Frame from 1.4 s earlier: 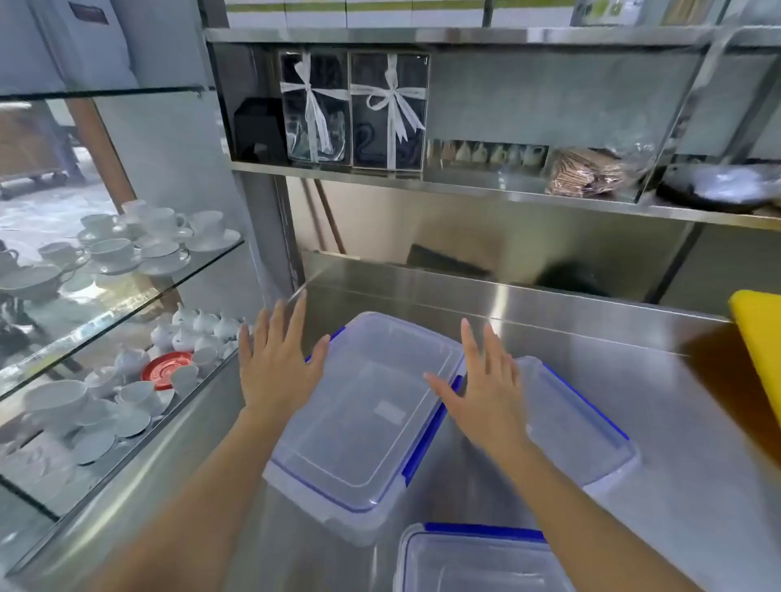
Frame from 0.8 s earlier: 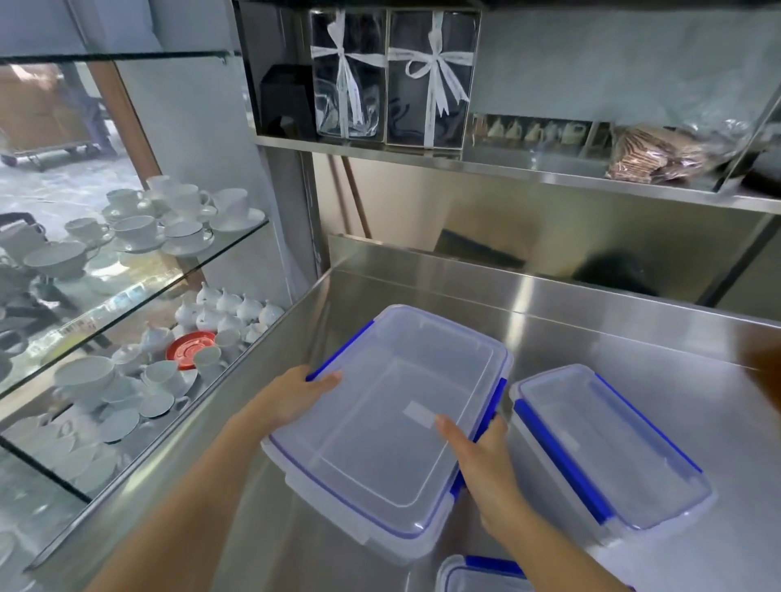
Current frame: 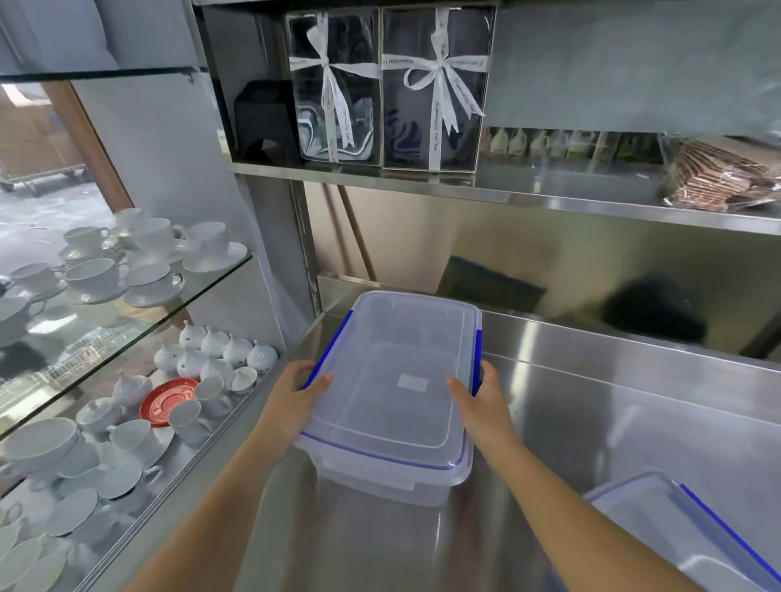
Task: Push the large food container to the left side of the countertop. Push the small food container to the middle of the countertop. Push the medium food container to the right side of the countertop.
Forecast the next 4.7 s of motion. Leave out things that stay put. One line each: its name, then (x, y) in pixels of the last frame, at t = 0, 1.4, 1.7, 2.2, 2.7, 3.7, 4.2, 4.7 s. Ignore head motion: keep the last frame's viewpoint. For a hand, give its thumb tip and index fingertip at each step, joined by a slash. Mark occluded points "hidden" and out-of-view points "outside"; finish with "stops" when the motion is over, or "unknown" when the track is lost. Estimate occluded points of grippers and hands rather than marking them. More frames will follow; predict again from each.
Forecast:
large clear food container with blue clips: (393, 391) (376, 371) stops
small clear food container with blue clips: (677, 543) (637, 562) (651, 569) (561, 413) (558, 402) (566, 405) stops
left hand: (332, 370)/(324, 367) (629, 567)/(608, 552) outside/(596, 549) (533, 429)/(528, 408) (536, 423)/(517, 414) outside outside outside
right hand: (446, 371)/(465, 354) (715, 570)/(735, 566) outside/(739, 582) (609, 429)/(614, 409) (617, 414)/(640, 403) outside outside outside

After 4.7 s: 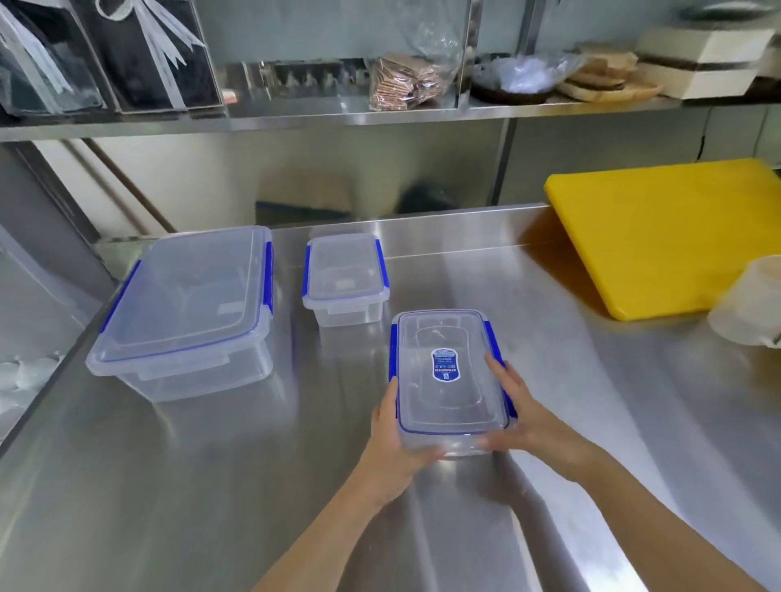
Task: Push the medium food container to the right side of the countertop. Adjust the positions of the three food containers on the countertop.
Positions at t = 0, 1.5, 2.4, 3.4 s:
large clear food container with blue clips: (189, 311) (189, 311) (189, 311) (197, 326)
small clear food container with blue clips: (345, 277) (345, 277) (366, 270) (387, 258)
medium clear food container with blue label: (448, 378) (525, 255) stops
left hand: (456, 455)/(428, 378) (532, 266)/(509, 256) (339, 273)/(336, 268) (158, 300)/(115, 308)
right hand: (468, 442)/(474, 354) (557, 254)/(555, 245) (380, 270)/(387, 259) (256, 282)/(283, 264)

